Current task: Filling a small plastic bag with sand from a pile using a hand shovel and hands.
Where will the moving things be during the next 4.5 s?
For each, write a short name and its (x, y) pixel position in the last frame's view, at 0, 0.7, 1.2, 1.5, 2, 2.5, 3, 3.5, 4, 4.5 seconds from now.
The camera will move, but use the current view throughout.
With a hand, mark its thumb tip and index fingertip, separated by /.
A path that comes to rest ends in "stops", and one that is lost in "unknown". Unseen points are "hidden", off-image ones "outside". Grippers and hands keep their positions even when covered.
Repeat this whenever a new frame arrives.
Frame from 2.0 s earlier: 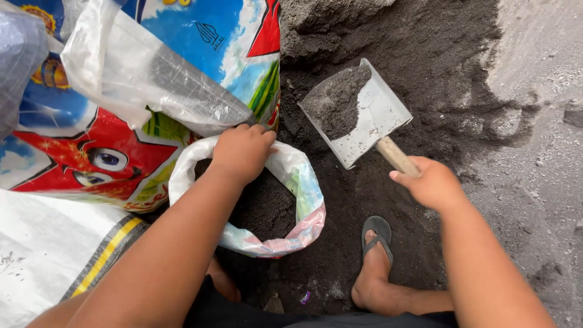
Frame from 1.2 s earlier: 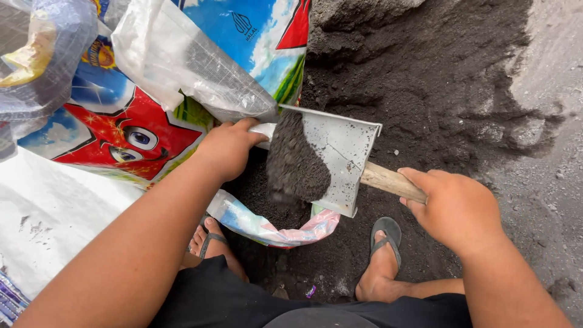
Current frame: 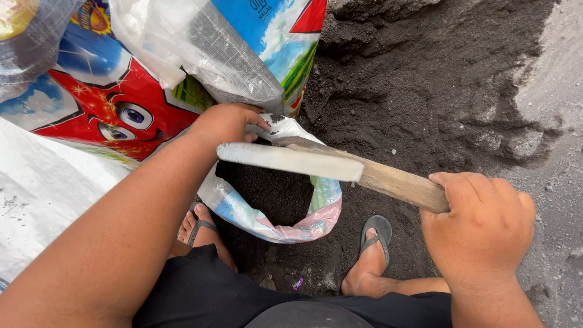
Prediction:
metal hand shovel with wooden handle: (332, 167) (340, 172) (416, 150) (410, 147) (358, 149) (349, 120) (349, 113) (370, 124) (402, 128) (362, 157)
small plastic sack with rolled rim: (271, 185) (269, 187) (268, 184) (264, 182) (267, 184) (284, 180) (283, 180) (276, 188) (268, 186) (264, 190)
left hand: (246, 140)/(263, 132) (245, 134)/(258, 131) (286, 155)/(291, 117) (299, 163)/(315, 145) (311, 167)/(318, 137) (319, 134)/(315, 114) (314, 137)/(312, 119) (311, 142)/(309, 126) (269, 149)/(275, 125) (236, 142)/(239, 127)
right hand: (441, 192)/(442, 180) (462, 202)/(458, 186) (484, 217)/(505, 196) (430, 203)/(442, 205) (373, 194)/(384, 196) (359, 158)/(369, 162) (360, 150)/(371, 155) (383, 172)/(396, 174) (442, 193)/(449, 187) (429, 207)/(433, 190)

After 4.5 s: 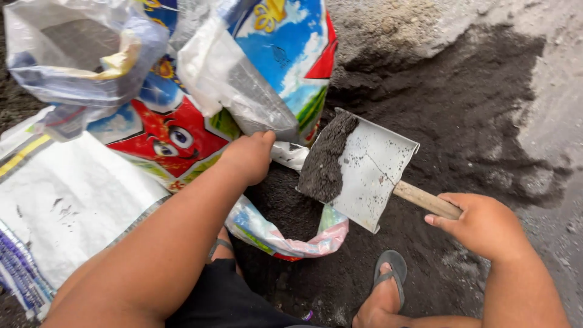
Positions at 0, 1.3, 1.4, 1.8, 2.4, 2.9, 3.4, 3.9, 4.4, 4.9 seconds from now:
metal hand shovel with wooden handle: (372, 176) (341, 167) (348, 165) (382, 136) (373, 160) (411, 100) (412, 80) (413, 80) (407, 101) (395, 157)
small plastic sack with rolled rim: (282, 200) (287, 193) (287, 193) (287, 193) (283, 193) (283, 198) (287, 194) (285, 183) (282, 196) (284, 196)
left hand: (262, 157)/(265, 145) (258, 160)/(267, 149) (252, 158)/(266, 147) (280, 157)/(282, 143) (325, 174)/(323, 159) (326, 176)/(321, 164) (325, 182)/(323, 167) (325, 181)/(321, 169) (320, 176)/(322, 161) (277, 167)/(279, 146)
right hand: (434, 223)/(438, 209) (443, 188)/(441, 179) (450, 195)/(445, 179) (429, 207)/(438, 190) (379, 211)/(387, 219) (404, 142)/(412, 144) (405, 121)/(407, 119) (407, 116)/(399, 131) (416, 142)/(413, 163) (444, 205)/(444, 203)

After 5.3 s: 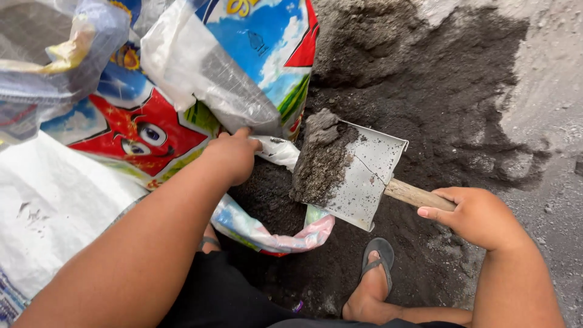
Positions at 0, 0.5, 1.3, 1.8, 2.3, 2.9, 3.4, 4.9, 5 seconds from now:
metal hand shovel with wooden handle: (363, 179) (336, 180) (342, 167) (366, 148) (397, 130) (385, 100) (378, 79) (396, 152) (390, 162)
small plastic sack with rolled rim: (271, 199) (270, 194) (268, 195) (262, 195) (253, 203) (253, 192) (255, 197) (264, 198) (265, 197)
left hand: (234, 165)/(259, 152) (220, 157)/(250, 148) (245, 151)/(252, 138) (286, 163)/(282, 144) (318, 188)/(316, 167) (318, 190)/(318, 175) (316, 195)/(317, 182) (286, 169)/(290, 153) (278, 169)/(285, 154)
right hand: (424, 215)/(431, 209) (414, 219)/(427, 193) (429, 218)/(442, 181) (430, 208)/(429, 200) (408, 174)/(406, 186) (385, 142)/(375, 149) (377, 115)/(371, 124) (448, 218)/(445, 214) (449, 229)/(448, 219)

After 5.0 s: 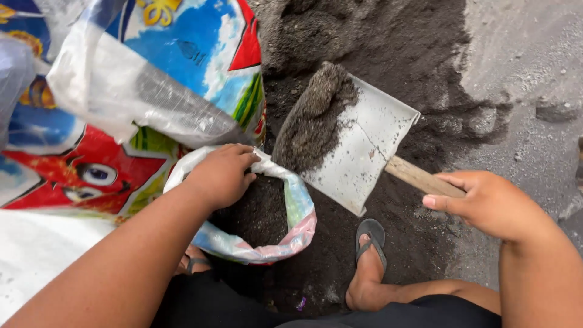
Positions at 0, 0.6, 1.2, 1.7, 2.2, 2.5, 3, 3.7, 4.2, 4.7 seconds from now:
metal hand shovel with wooden handle: (361, 149) (317, 182) (353, 152) (373, 110) (350, 93) (332, 79) (330, 73) (360, 112) (330, 176) (283, 198)
left hand: (250, 178)/(255, 160) (229, 183)/(241, 171) (256, 169)/(261, 147) (286, 150)/(283, 130) (261, 118)/(267, 96) (259, 112)/(267, 94) (261, 110)/(268, 96) (268, 124)/(272, 111) (222, 159)/(240, 138) (200, 175)/(207, 168)
right hand: (430, 206)/(427, 195) (400, 235)/(406, 202) (429, 212)/(439, 177) (404, 163)/(407, 172) (369, 131)/(373, 146) (346, 116)/(350, 131) (340, 107)/(344, 122) (396, 158)/(408, 179) (395, 217)/(401, 210) (362, 245)/(374, 213)

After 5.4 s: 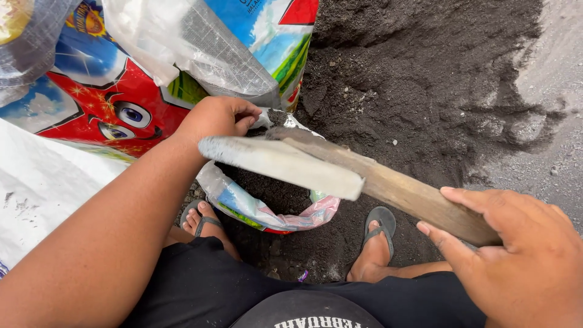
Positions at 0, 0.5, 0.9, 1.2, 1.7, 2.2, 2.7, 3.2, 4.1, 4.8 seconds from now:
metal hand shovel with wooden handle: (332, 173) (389, 114) (383, 110) (389, 111) (377, 78) (372, 53) (375, 55) (396, 94) (343, 159) (321, 167)
small plastic sack with rolled rim: (271, 182) (268, 169) (276, 179) (276, 179) (276, 179) (276, 179) (276, 179) (276, 179) (264, 174) (269, 176)
left hand: (245, 124)/(255, 117) (285, 134)/(294, 125) (307, 107)/(313, 95) (306, 90)/(311, 79) (305, 82)/(307, 75) (310, 75)/(311, 71) (307, 78)/(309, 71) (302, 101)/(312, 85) (227, 144)/(236, 123) (209, 147)/(230, 119)
right hand: (431, 238)/(453, 198) (453, 182)/(451, 183) (408, 173)/(405, 176) (399, 161)/(398, 173) (385, 121)/(386, 134) (378, 87)/(381, 100) (387, 93)/(389, 110) (420, 155)/(426, 153) (419, 207)/(416, 186) (423, 222)/(421, 179)

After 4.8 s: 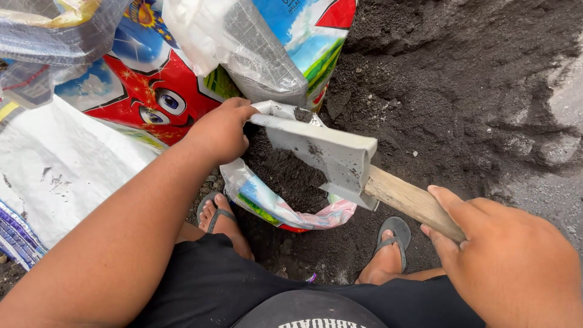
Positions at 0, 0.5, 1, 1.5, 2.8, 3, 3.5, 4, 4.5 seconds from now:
metal hand shovel with wooden handle: (344, 168) (356, 161) (399, 114) (367, 157) (363, 84) (362, 90) (365, 95) stops
left hand: (233, 140)/(255, 114) (249, 135)/(259, 124) (249, 129)/(251, 111) (261, 118)/(242, 103) (262, 118)/(246, 106) (263, 120)/(246, 108) (263, 115)/(250, 106) (285, 134)/(271, 107) (248, 112)/(233, 108)
right hand: (443, 231)/(444, 188) (468, 228)/(462, 186) (450, 196)/(464, 173) (369, 192)/(379, 208) (398, 96)/(389, 102) (390, 103)/(385, 105) (399, 95)/(432, 77) (326, 128)/(326, 132) (322, 157)/(335, 149)

